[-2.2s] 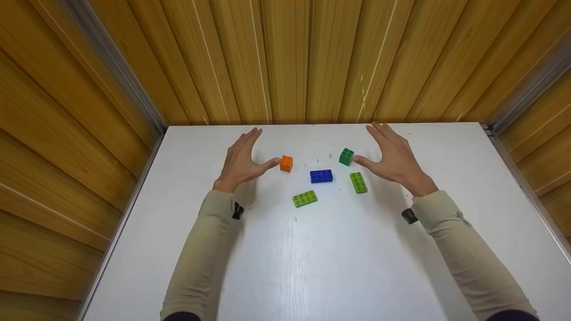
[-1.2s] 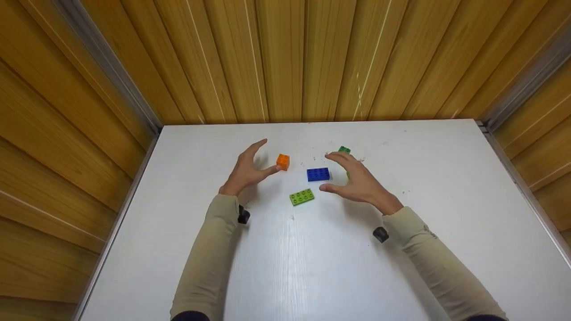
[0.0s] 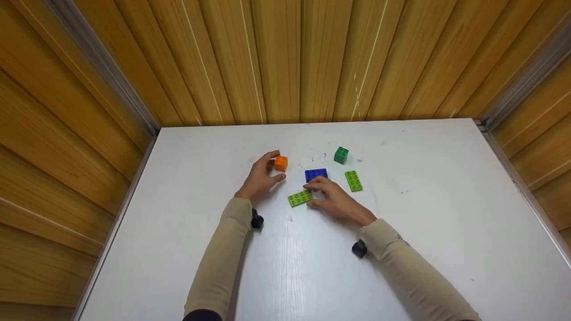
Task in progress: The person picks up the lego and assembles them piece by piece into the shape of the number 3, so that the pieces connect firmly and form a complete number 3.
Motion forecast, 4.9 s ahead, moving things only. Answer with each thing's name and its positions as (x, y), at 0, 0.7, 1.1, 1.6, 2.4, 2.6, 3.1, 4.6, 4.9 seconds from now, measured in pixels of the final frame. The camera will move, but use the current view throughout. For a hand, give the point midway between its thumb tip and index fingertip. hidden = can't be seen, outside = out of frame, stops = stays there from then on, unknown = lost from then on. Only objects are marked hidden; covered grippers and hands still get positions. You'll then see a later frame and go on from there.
orange square lego brick: (281, 163) (282, 165) (281, 165) (284, 169) (287, 173) (286, 174) (288, 176) (305, 181) (308, 182)
lime green flat lego plate: (300, 198) (300, 198) (302, 199) (309, 200) (316, 204) stops
left hand: (287, 166) (287, 166) (288, 169) (291, 173) (295, 177) (294, 178) (297, 180) (314, 186) (316, 186)
right hand: (310, 198) (309, 201) (311, 201) (319, 203) (326, 206) stops

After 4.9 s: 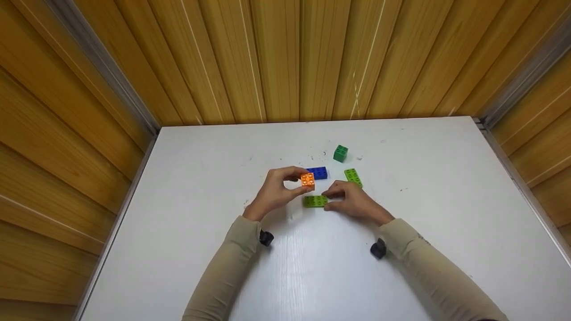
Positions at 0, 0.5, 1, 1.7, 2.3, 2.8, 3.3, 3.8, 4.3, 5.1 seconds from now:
orange square lego brick: (308, 180) (312, 183) (316, 186) (320, 191) (321, 192) stops
left hand: (316, 184) (320, 186) (324, 190) (329, 196) (329, 199) stops

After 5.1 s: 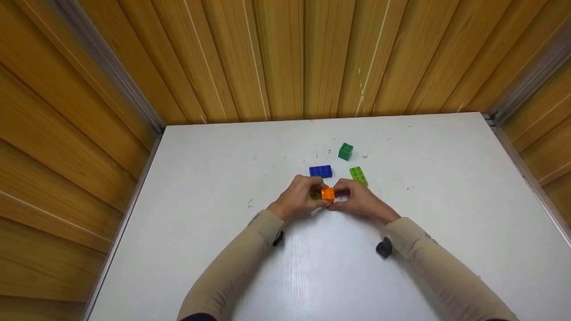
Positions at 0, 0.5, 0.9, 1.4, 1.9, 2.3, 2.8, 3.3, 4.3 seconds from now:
left hand: (334, 201) (334, 201) (325, 203) (322, 205) stops
right hand: (331, 205) (331, 205) (332, 205) (331, 204) (335, 198) (335, 187) (332, 177) stops

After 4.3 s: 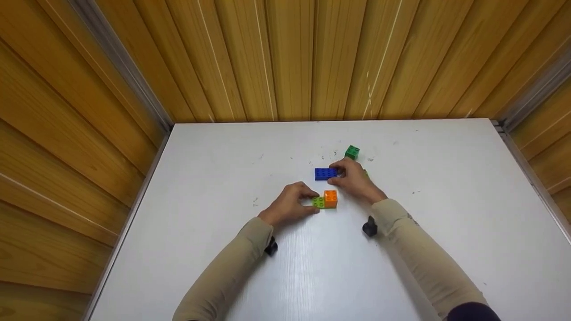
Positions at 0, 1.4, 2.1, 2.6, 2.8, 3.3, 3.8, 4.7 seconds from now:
blue rectangular lego brick: (326, 174) (328, 165) (330, 169) (329, 175) (329, 176) (328, 181) (325, 184) (324, 188)
right hand: (335, 176) (337, 170) (338, 175) (337, 180) (336, 181) (335, 185) (333, 188) (333, 192)

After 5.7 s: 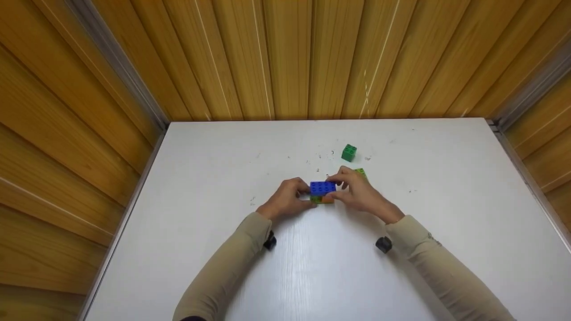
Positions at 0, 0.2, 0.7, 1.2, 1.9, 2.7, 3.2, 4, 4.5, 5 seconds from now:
right hand: (331, 192) (330, 192) (329, 193) (328, 194) (328, 196) (328, 195) (330, 186) (341, 170) (345, 166) (350, 161)

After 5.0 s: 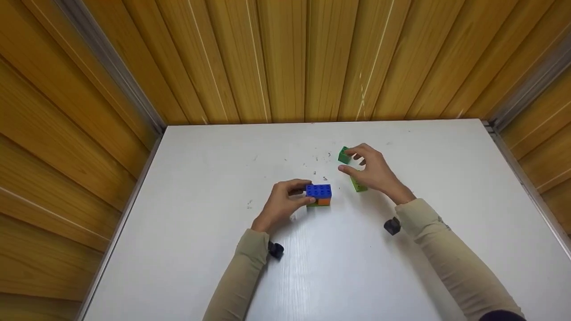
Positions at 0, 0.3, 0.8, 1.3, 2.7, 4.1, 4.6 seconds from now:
right hand: (347, 164) (349, 160) (349, 156) (350, 153) (353, 156) (346, 151) (343, 157)

